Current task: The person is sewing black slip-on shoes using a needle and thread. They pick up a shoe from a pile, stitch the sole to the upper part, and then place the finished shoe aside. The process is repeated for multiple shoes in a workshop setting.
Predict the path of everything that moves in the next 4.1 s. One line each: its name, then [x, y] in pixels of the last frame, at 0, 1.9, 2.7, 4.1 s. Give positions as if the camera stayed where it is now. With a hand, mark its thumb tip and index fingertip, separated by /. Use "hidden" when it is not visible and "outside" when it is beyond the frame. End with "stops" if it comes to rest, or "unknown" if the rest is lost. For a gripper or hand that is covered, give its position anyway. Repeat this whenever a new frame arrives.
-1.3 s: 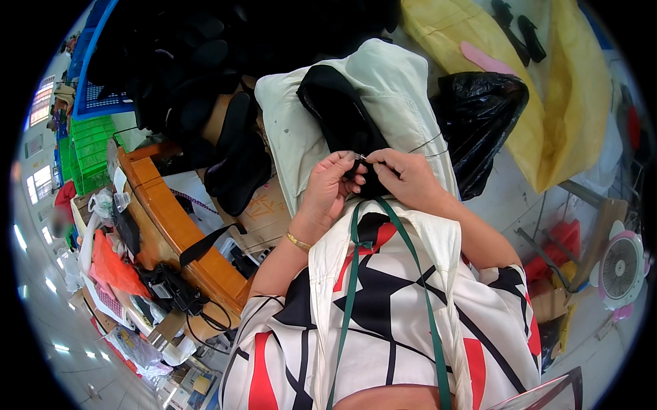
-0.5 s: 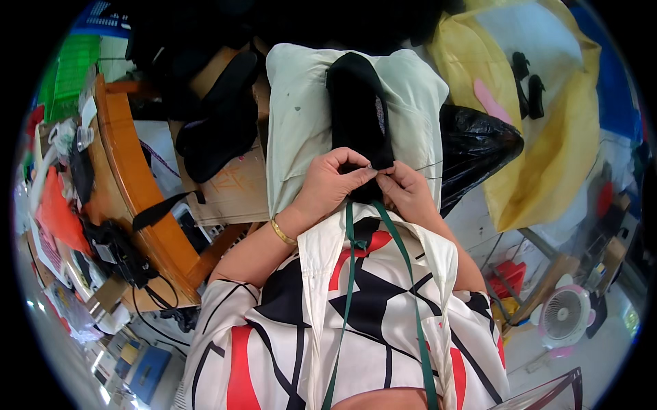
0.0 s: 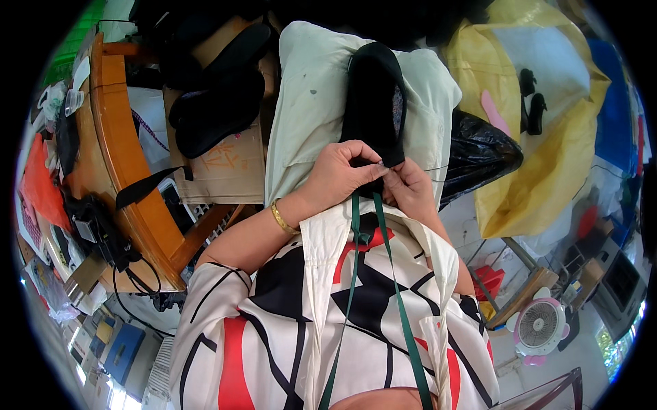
needle with black thread: [388, 170] [601, 219] [378, 171] [359, 166]
left hand: [384, 170]/[380, 165] [371, 175]/[368, 168] [351, 191]/[364, 182] [354, 189]/[362, 179]
right hand: [384, 171]/[382, 168] [619, 221]/[616, 221] [389, 178]/[385, 171] [372, 162]/[370, 154]

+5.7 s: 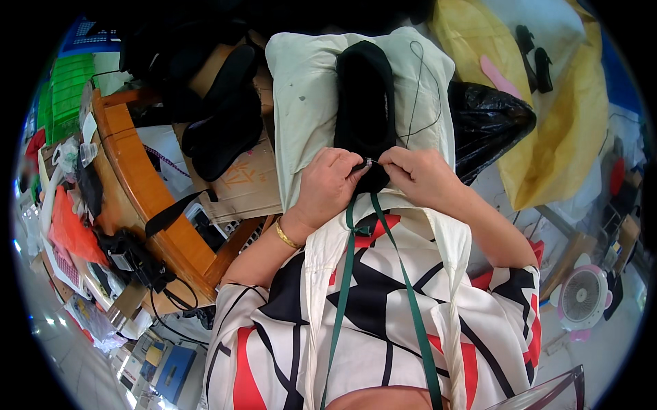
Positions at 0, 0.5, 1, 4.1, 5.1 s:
black slip-on shoe: [365, 111] [364, 111] [365, 111] [330, 113] [324, 134]
needle with black thread: [377, 162] [374, 163] [372, 163] hidden [310, 90]
left hand: [362, 169]/[358, 161] [361, 170]/[359, 161] [360, 173]/[359, 163] [252, 99]/[261, 76] [307, 130]/[292, 124]
right hand: [391, 168]/[386, 162] [390, 171]/[384, 165] [378, 169]/[382, 164] unknown

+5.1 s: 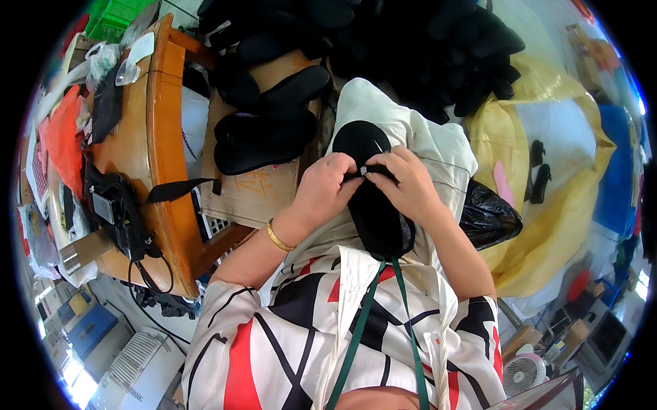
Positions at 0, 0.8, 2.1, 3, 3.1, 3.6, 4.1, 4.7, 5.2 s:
needle with black thread: [380, 150] [415, 144] [414, 188] [363, 171] [362, 170] [361, 167] [361, 167] [361, 158] [355, 154]
left hand: [359, 180]/[351, 169] [353, 157]/[347, 162] [377, 163]/[350, 155] [349, 158]/[347, 159] [347, 158]/[347, 159] [348, 157]/[346, 162] [346, 156]/[347, 161] [349, 158]/[347, 163] [353, 160]/[352, 164]
right hand: [374, 178]/[374, 163] [417, 140]/[415, 151] [425, 185]/[423, 180] [372, 180]/[370, 176] [370, 179]/[370, 176] [373, 179]/[374, 175] [369, 176]/[371, 173] [375, 158]/[376, 150] [363, 157]/[368, 156]

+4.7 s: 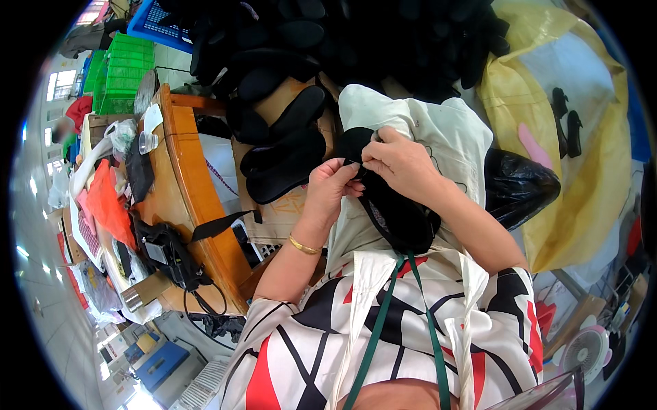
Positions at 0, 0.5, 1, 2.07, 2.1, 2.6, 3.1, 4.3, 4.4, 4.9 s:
black slip-on shoe: [387, 195] [392, 194] [388, 191] [385, 190] [388, 189] [375, 189] [392, 186] [387, 210] stops
needle with black thread: [362, 162] [356, 159] [386, 155] [402, 125] [396, 119] [381, 113] [401, 194] [624, 180] [621, 174] [616, 216]
left hand: [355, 164]/[355, 169] [360, 165]/[361, 169] [365, 160]/[364, 168] [371, 177]/[363, 156] [371, 176]/[362, 156] [367, 142]/[364, 128] [393, 157]/[407, 141] [390, 183]/[407, 177] [388, 184]/[406, 177] [392, 189]/[411, 181]
right hand: [375, 158]/[373, 150] [364, 160]/[369, 158] [390, 147]/[393, 158] [406, 129]/[410, 127] [401, 127]/[402, 125] [380, 122]/[374, 147] [400, 204]/[408, 209] [627, 178]/[627, 176] [624, 176]/[623, 173] [623, 219]/[624, 213]

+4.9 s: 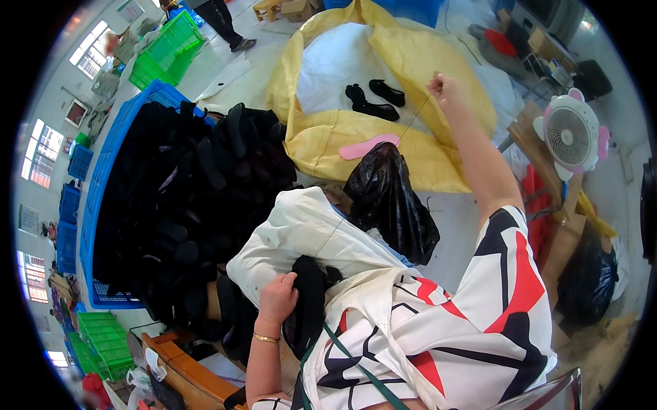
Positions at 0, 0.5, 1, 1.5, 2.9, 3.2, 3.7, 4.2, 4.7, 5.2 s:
black slip-on shoe: [305, 305] [307, 304] [307, 305] [308, 302] [308, 302] [310, 299] [307, 293] stops
needle with black thread: [433, 82] [473, 55] [477, 57] [446, 92] [292, 272] [292, 273] [299, 273] [294, 285] [388, 133] [392, 112]
left hand: [294, 288]/[295, 274] [304, 266]/[302, 288] [305, 284]/[304, 292] [297, 285]/[298, 286] [299, 289]/[301, 292] [301, 289]/[302, 293] [307, 289]/[306, 289] [299, 285]/[302, 288] [295, 288]/[296, 293] [299, 283]/[294, 280]
right hand: [436, 73]/[433, 70] [484, 63]/[479, 56] [491, 60]/[485, 51] [454, 91]/[444, 87] [298, 270]/[297, 268] [298, 270]/[298, 268] [306, 269]/[303, 267] [304, 280]/[301, 280] [390, 121]/[391, 125] [392, 102]/[393, 106]

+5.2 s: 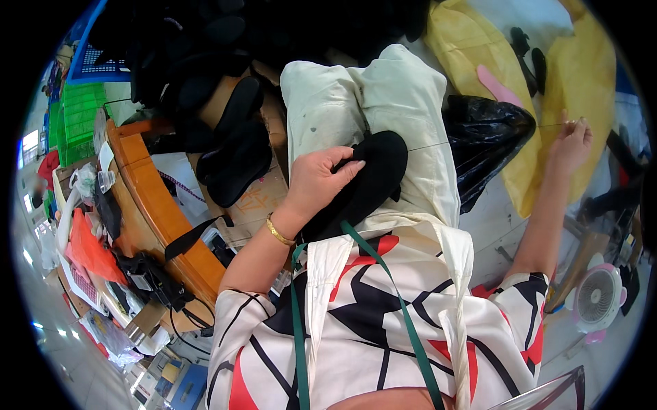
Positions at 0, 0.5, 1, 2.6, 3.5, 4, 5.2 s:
black slip-on shoe: [358, 184] [359, 186] [360, 188] [363, 187] [368, 185] [377, 173] [368, 173]
needle with black thread: [573, 122] [611, 159] [413, 150] [591, 146] hidden hidden hidden
left hand: [361, 166]/[354, 155] [362, 164]/[352, 161] [355, 155]/[350, 153] [363, 174]/[361, 171] [380, 156]/[373, 155] [387, 144]/[381, 144] [380, 145]/[376, 144]
right hand: [582, 120]/[579, 122] [606, 156]/[610, 156] [415, 172]/[416, 164] [603, 153]/[599, 157] unknown

